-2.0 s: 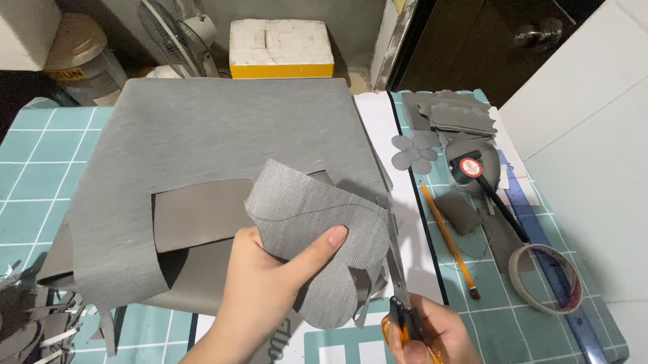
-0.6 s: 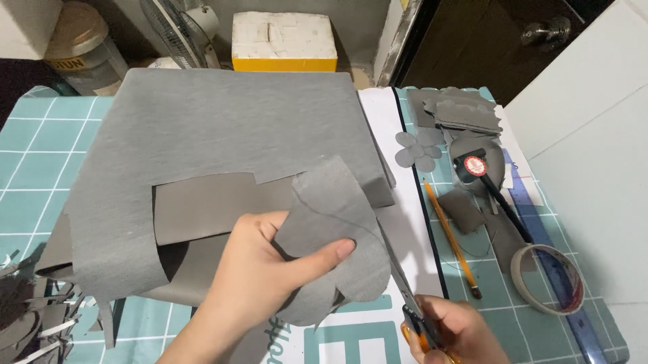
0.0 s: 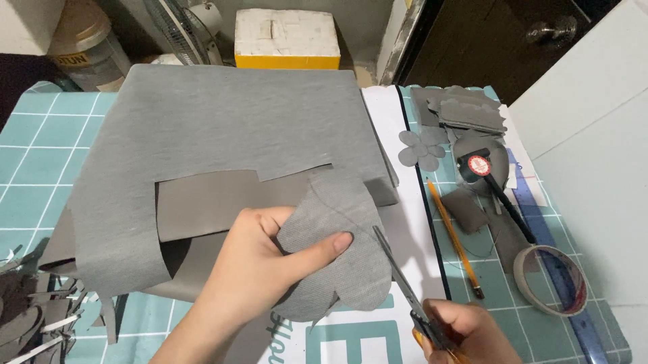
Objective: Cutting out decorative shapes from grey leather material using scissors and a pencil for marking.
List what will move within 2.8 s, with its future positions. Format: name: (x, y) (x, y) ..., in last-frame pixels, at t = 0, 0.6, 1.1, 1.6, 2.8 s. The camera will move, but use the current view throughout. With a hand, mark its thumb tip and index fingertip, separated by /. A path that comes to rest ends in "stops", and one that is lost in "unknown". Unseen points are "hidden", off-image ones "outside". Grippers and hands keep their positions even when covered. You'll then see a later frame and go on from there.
grey leather heart cutout: (334, 248) (342, 263) (340, 286) (340, 286) (346, 315)
orange-handled scissors: (416, 305) (413, 313) (411, 319) (409, 320) (398, 320)
left hand: (347, 241)/(331, 259) (355, 261)/(329, 275) (362, 282)/(359, 281) (362, 280)/(359, 281) (369, 301)/(316, 306)
right hand: (412, 344)/(431, 347) (411, 354)/(430, 353) (404, 359)/(427, 351) outside/(426, 359) (392, 358)/(411, 353)

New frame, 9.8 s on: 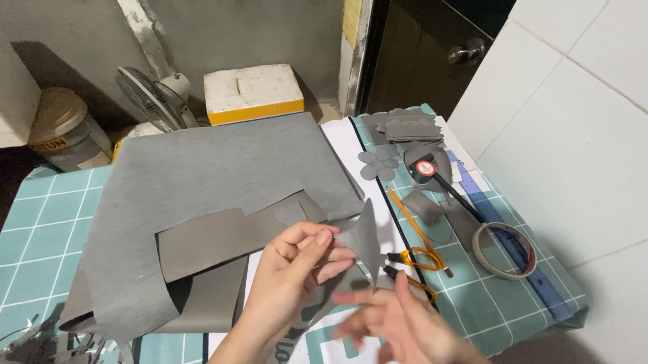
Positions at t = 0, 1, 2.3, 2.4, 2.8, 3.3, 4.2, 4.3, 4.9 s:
grey leather heart cutout: (362, 243) (256, 186) (330, 195) (329, 196) (325, 202) (325, 206) (311, 213) (313, 210) (313, 200)
grey leather offcuts: (322, 303) (328, 276) (324, 275) (322, 277) (306, 304) outside outside stops
left hand: (326, 233)/(337, 236) (251, 205)/(249, 208) (306, 319)/(307, 305) (307, 326)/(304, 309) (297, 359)/(284, 330) outside (156, 333)/(125, 299) (247, 283)/(210, 235) (312, 216)/(305, 207)
right hand: (402, 269)/(341, 299) (333, 249)/(313, 245) (346, 195)/(350, 203) (345, 195)/(350, 204) (343, 201)/(343, 203) (342, 202)/(346, 209) (339, 219)/(335, 208) (340, 220)/(336, 207) (340, 210)/(341, 193)

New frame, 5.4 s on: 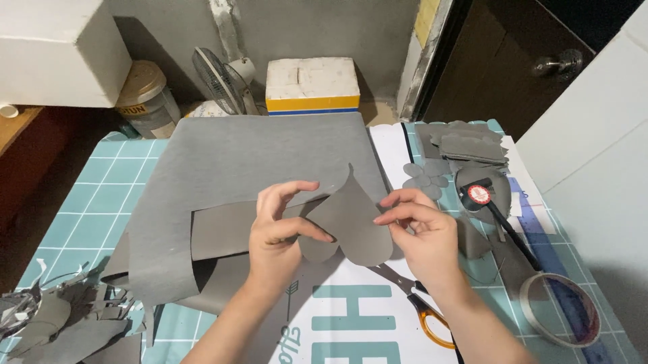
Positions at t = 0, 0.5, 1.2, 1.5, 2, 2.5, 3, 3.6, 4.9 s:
grey leather heart cutout: (347, 222) (344, 232) (349, 205) (390, 179) (330, 205) (162, 243) (158, 249) (160, 253) (311, 303)
left hand: (335, 227)/(331, 237) (321, 231)/(331, 222) (340, 248)/(331, 226) (299, 216)/(302, 207) (287, 206)/(295, 199) (132, 257)/(120, 259) (125, 261)/(102, 259) (152, 282)/(115, 261) (305, 341)/(294, 289)
right hand: (385, 223)/(375, 218) (368, 230)/(364, 225) (379, 214)/(386, 202) (421, 193)/(426, 183) (368, 214)/(371, 199) (263, 274)/(258, 277) (332, 308)/(325, 301) (434, 317)/(436, 296) (351, 349)/(347, 308)

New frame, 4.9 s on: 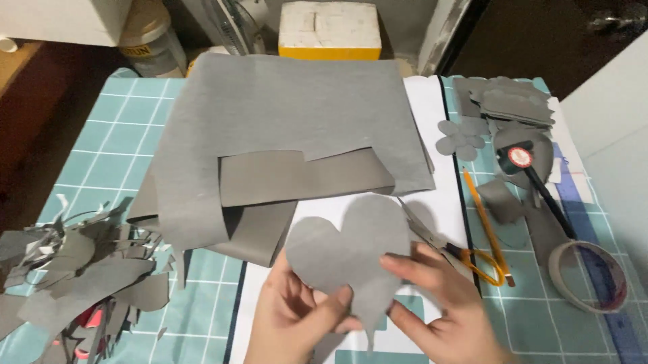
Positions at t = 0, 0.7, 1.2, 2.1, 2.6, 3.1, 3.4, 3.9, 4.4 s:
grey leather heart cutout: (351, 255) (386, 265) (386, 268) (182, 174) (183, 181) (191, 188) (190, 188) (189, 187) (197, 183)
left hand: (348, 290)/(332, 240) (395, 303)/(380, 257) (386, 305)/(371, 254) (160, 222)/(149, 203) (172, 213)/(163, 209) (180, 222)/(166, 212) (183, 219)/(165, 211) (178, 215)/(164, 208) (184, 215)/(172, 208)
right hand: (390, 301)/(391, 262) (401, 294)/(424, 281) (409, 277)/(405, 249) (198, 169)/(203, 150) (201, 179)/(219, 170) (209, 190)/(224, 158) (206, 188)/(225, 160) (246, 173)/(250, 171) (374, 209)/(372, 182)

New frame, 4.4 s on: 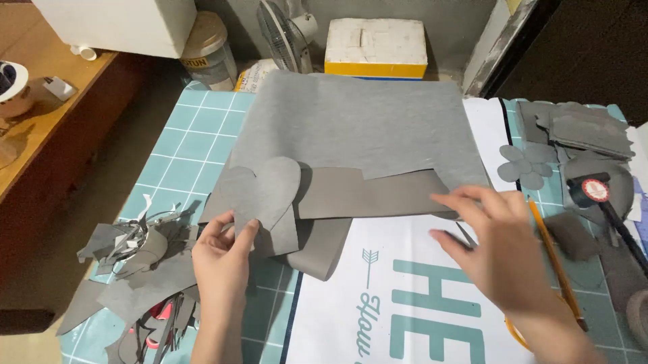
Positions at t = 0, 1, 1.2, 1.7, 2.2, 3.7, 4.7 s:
grey leather heart cutout: (263, 192) (295, 204) (283, 199) (280, 216) (273, 219) (261, 218) (273, 221)
left hand: (251, 222)/(238, 214) (284, 236)/(271, 233) (278, 235)/(262, 232) (222, 227)/(261, 215) (263, 230)/(267, 218) (260, 226)/(244, 251) (267, 226)/(258, 250)
right hand: (434, 232)/(435, 205) (330, 213)/(342, 199) (313, 188)/(322, 192) (281, 182)/(282, 181) (267, 182)/(272, 184) (287, 214)/(303, 204) (436, 139)/(485, 119)

